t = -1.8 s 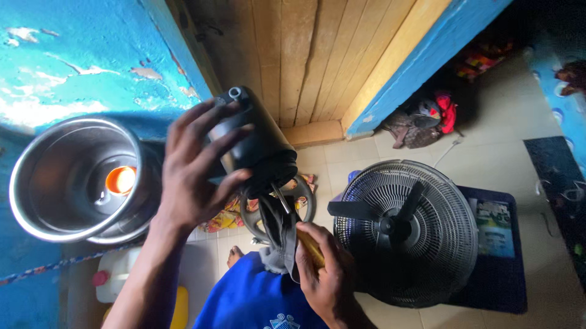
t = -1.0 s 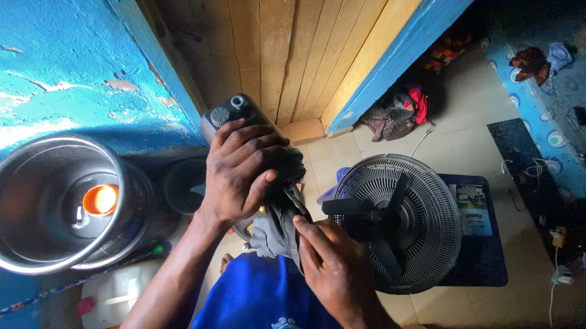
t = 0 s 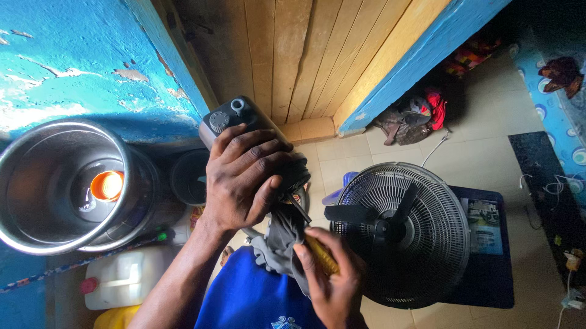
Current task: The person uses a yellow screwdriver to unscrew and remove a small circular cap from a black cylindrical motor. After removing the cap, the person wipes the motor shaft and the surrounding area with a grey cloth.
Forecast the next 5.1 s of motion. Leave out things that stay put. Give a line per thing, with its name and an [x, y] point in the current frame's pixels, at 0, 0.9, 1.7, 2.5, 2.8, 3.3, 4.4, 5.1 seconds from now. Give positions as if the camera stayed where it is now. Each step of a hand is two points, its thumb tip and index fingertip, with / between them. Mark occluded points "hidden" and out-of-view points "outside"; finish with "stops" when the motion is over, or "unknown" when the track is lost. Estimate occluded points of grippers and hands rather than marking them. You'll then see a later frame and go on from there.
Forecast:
grey cloth: [282, 243] [283, 240] [292, 251] [282, 258] [285, 257] [290, 253] [288, 250] [299, 228]
left hand: [282, 176]/[288, 154] [276, 169]/[286, 153] [273, 173]/[284, 154] [273, 172]/[283, 155] [270, 171]/[283, 156] [274, 172]/[283, 154] [274, 171]/[285, 156] [266, 172]/[274, 160]
right hand: [299, 247]/[308, 232] [295, 250]/[298, 238] [308, 242]/[307, 228] [308, 245]/[294, 238] [305, 250]/[296, 246] [306, 243]/[298, 238] [312, 261]/[306, 259] [308, 234]/[306, 232]

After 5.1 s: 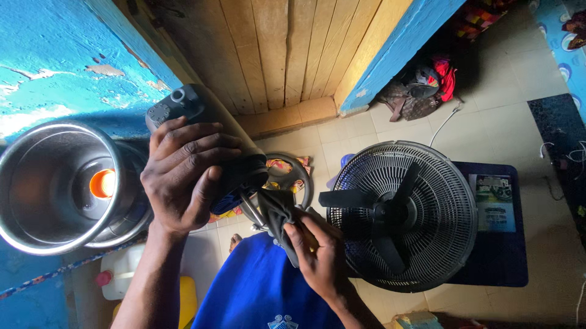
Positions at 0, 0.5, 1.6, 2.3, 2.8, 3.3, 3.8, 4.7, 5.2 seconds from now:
grey cloth: [279, 219] [275, 216] [281, 202] [275, 200] [284, 213] [284, 204] [282, 197] [278, 194] [276, 194]
left hand: [221, 165]/[234, 152] [222, 164]/[232, 150] [216, 157]/[226, 142] [218, 157]/[229, 144] [219, 156]/[228, 142] [223, 160]/[232, 146] [223, 159]/[234, 146] [223, 154]/[230, 142] [223, 152]/[231, 140]
right hand: [287, 225]/[288, 223] [286, 222]/[287, 219] [290, 218]/[295, 205] [285, 215]/[289, 197] [299, 230]/[303, 215] [294, 218]/[301, 198] [294, 210]/[295, 193] [283, 208]/[285, 190] [282, 208]/[281, 191]

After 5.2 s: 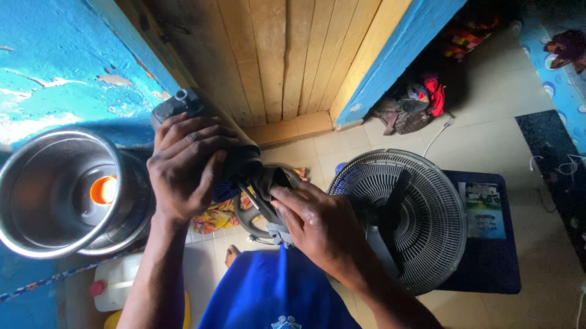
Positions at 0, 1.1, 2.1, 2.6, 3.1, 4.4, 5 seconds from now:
yellow-handled screwdriver: hidden hidden [300, 219] hidden hidden [320, 215] [318, 222]
grey cloth: [272, 192] [274, 192] [271, 200] [271, 195] [274, 198] [287, 211] [278, 197]
right hand: [277, 206]/[276, 189] [282, 203]/[284, 188] [278, 208]/[281, 196] [284, 202]/[286, 189] [281, 204]/[284, 193] [299, 206]/[297, 204] [282, 220]/[283, 203]

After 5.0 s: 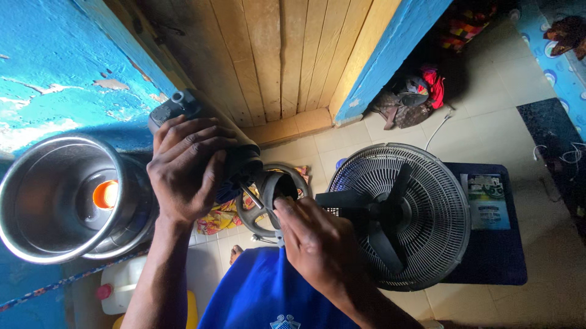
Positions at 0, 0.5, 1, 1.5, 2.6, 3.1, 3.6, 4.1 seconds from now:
yellow-handled screwdriver: [317, 218] [315, 225] hidden hidden [298, 226] [306, 240] [298, 235] [295, 241]
grey cloth: [277, 194] [284, 218] [262, 192] [260, 193] [265, 222] [271, 233] [264, 227] [259, 227]
right hand: [281, 216]/[282, 199] [292, 235]/[296, 219] [266, 220]/[266, 202] [265, 217]/[268, 201] [271, 215]/[276, 207] [282, 229]/[287, 224] [273, 225]/[278, 218] [272, 235]/[275, 228]

